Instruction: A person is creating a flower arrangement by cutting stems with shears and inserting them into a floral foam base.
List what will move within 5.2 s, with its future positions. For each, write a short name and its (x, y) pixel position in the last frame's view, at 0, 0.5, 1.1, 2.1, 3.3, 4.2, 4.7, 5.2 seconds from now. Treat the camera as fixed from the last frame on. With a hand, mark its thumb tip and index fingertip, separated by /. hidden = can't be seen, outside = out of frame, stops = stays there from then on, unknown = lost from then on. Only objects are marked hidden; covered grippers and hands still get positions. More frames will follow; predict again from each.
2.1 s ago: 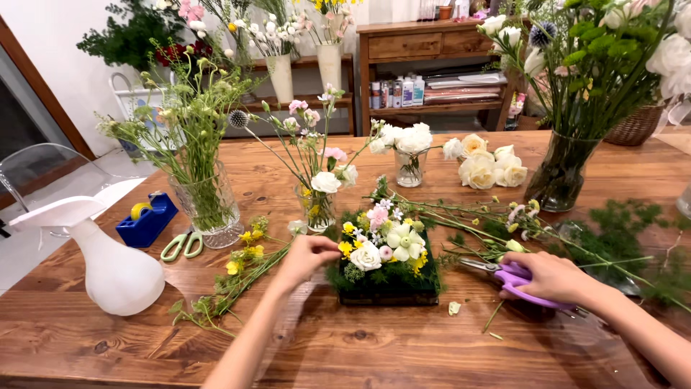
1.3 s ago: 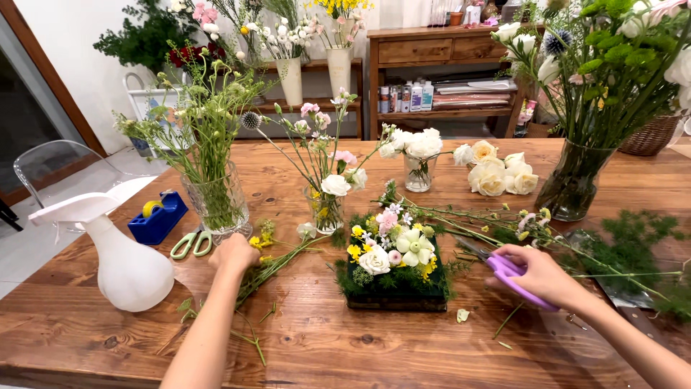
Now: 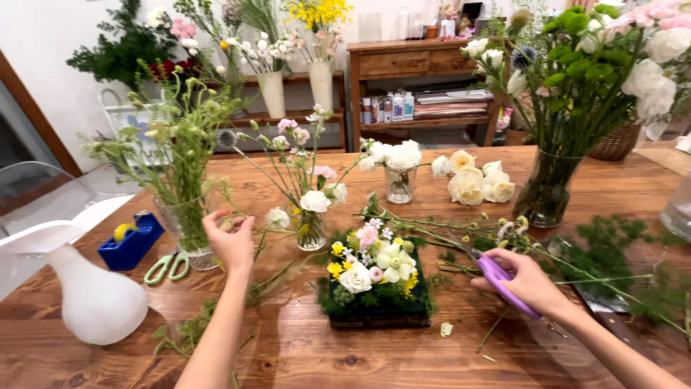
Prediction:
purple-handled shears: (497, 277) (368, 237) (287, 257) (479, 252) (568, 340) stops
green lace flower sprig: (222, 197) (223, 216) (229, 231) (301, 194) (422, 232) (402, 244) (403, 234) (408, 212)
left hand: (252, 219)/(225, 212) (245, 232)/(238, 228) (245, 237)/(240, 233) (315, 200)/(315, 192) (408, 236)/(418, 216) (362, 206)/(365, 198) (359, 213)/(365, 206) (355, 216)/(360, 209)
right hand: (471, 288)/(473, 264) (359, 260)/(363, 226) (294, 265)/(294, 242) (459, 267)/(465, 239) (416, 257)/(413, 256) (409, 267)/(403, 268) (410, 264)/(407, 267) (394, 230)/(392, 226)

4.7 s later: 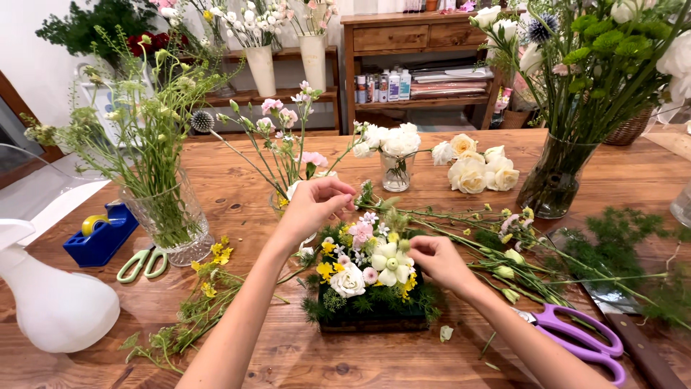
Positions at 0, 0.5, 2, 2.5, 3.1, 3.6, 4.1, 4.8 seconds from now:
purple-handled shears: (570, 338) (570, 338) (570, 338) (570, 338) (570, 338) (551, 337) (533, 280) (520, 302)
green lace flower sprig: (397, 223) (402, 200) (378, 219) (378, 218) (380, 227) stops
green lace flower sprig: hidden hidden hidden hidden hidden hidden (258, 276) (237, 258)
left hand: (350, 201)/(356, 193) (345, 204)/(351, 196) (337, 207)/(342, 202) (339, 207)/(344, 202) (316, 180)/(318, 182) (230, 249)/(236, 250) (247, 277)/(246, 289) (236, 271)/(238, 264)
right hand: (405, 254)/(401, 257) (388, 218)/(386, 213) (383, 248)/(388, 244) (383, 250)/(380, 244) (497, 272)/(484, 273) (553, 348)/(531, 310) (515, 277)/(520, 255) (506, 300)/(502, 281)

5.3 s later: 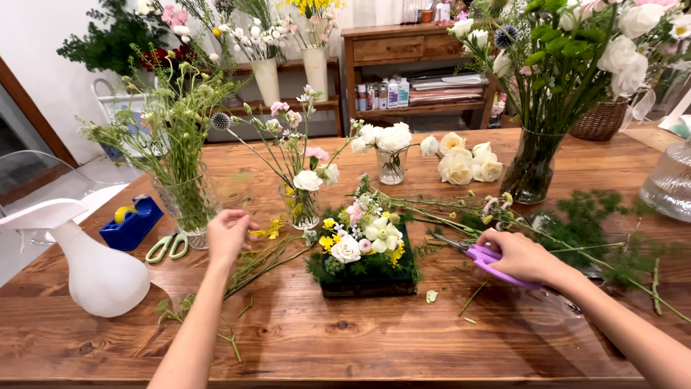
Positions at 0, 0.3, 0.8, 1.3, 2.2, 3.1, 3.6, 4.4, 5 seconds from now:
purple-handled shears: (488, 260) (484, 272) (494, 262) (495, 248) (292, 277) (300, 280) (522, 248) (545, 277) (546, 273)
green lace flower sprig: (236, 188) (269, 195) (282, 197) (281, 195) (238, 198) (227, 184) (333, 190) (482, 198) (487, 197)
left hand: (245, 215)/(242, 213) (281, 218)/(275, 208) (285, 219)/(284, 211) (289, 218)/(290, 216) (261, 222)/(259, 218) (244, 208)/(243, 208) (386, 188)/(386, 183) (480, 224)/(482, 222) (478, 222)/(479, 218)
right hand: (479, 269)/(478, 251) (465, 277)/(469, 262) (479, 273)/(484, 252) (470, 256)/(477, 243) (297, 226)/(276, 276) (292, 239)/(283, 288) (502, 223)/(480, 240) (513, 261)/(520, 273) (541, 242)/(507, 272)

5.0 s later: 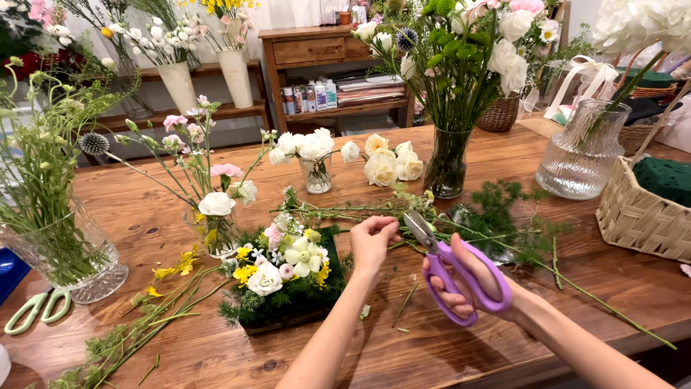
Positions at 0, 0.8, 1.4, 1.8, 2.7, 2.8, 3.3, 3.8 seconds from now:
purple-handled shears: (456, 272) (453, 268) (458, 267) (444, 282) (441, 273) (442, 273) (438, 282) (438, 282)
green lace flower sprig: (403, 199) (401, 198) (381, 204) (379, 210) (393, 201) (393, 200) (401, 209) (400, 214)
left hand: (397, 224)/(397, 220) (400, 225)/(399, 222) (387, 219)/(386, 216) (390, 218)/(390, 219) (397, 235)/(379, 205) (398, 235)/(381, 206) (415, 232)/(407, 222) (402, 235)/(405, 225)
right hand: (451, 241)/(425, 274) (456, 223)/(420, 265) (466, 222)/(432, 265) (441, 235)/(417, 284) (437, 281)/(437, 256) (439, 280)/(437, 250) (408, 250)/(403, 253) (402, 247)/(398, 250)

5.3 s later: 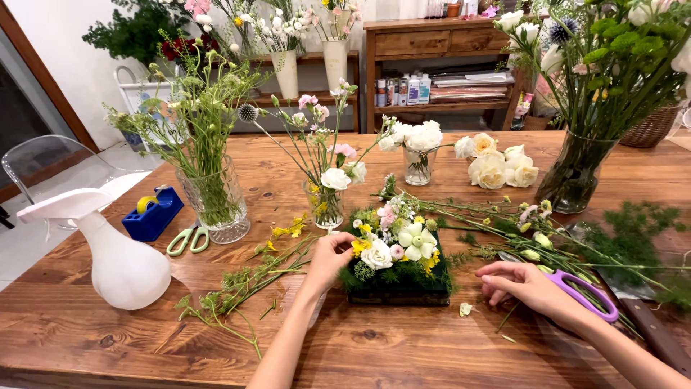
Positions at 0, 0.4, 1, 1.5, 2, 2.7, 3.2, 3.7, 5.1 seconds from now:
purple-handled shears: (570, 290) (570, 290) (570, 290) (570, 290) (570, 290) (570, 290) (570, 290) (570, 290) (670, 164)
left hand: (356, 251)/(361, 244) (351, 252)/(358, 244) (353, 252)/(358, 252) (354, 256)/(357, 251) (324, 219)/(328, 211) (402, 232)/(394, 231) (371, 229)/(369, 227) (403, 154)/(405, 154) (581, 111)/(579, 105)
right hand: (484, 279)/(475, 278) (483, 279)/(474, 278) (481, 280)/(472, 280) (477, 281)/(468, 275) (504, 261)/(495, 257) (407, 205)/(402, 192) (420, 211)/(412, 203) (525, 257)/(518, 253) (619, 191)/(618, 181)

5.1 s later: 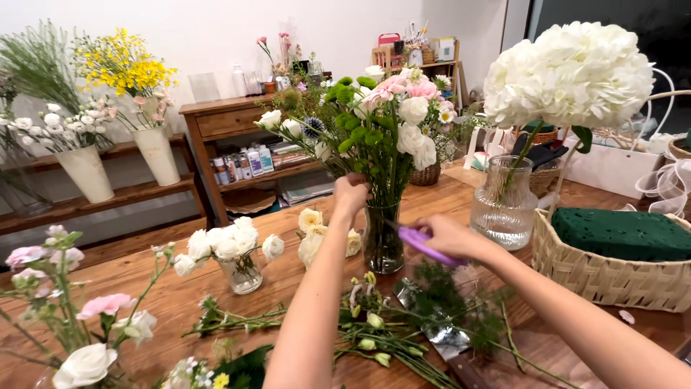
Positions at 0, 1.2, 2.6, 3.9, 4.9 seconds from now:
purple-handled shears: (423, 243) (414, 236) outside outside outside
green button chrysanthemum: hidden (347, 187) (343, 329) (341, 360) (269, 361)
left hand: (367, 185)/(365, 178) (366, 191)/(367, 191) (352, 357)/(347, 356) (348, 373)/(343, 386) (115, 339)/(117, 324)
right hand: (411, 257)/(410, 243) (392, 221)/(399, 239) outside/(404, 382) outside/(378, 355) (270, 380)/(266, 379)

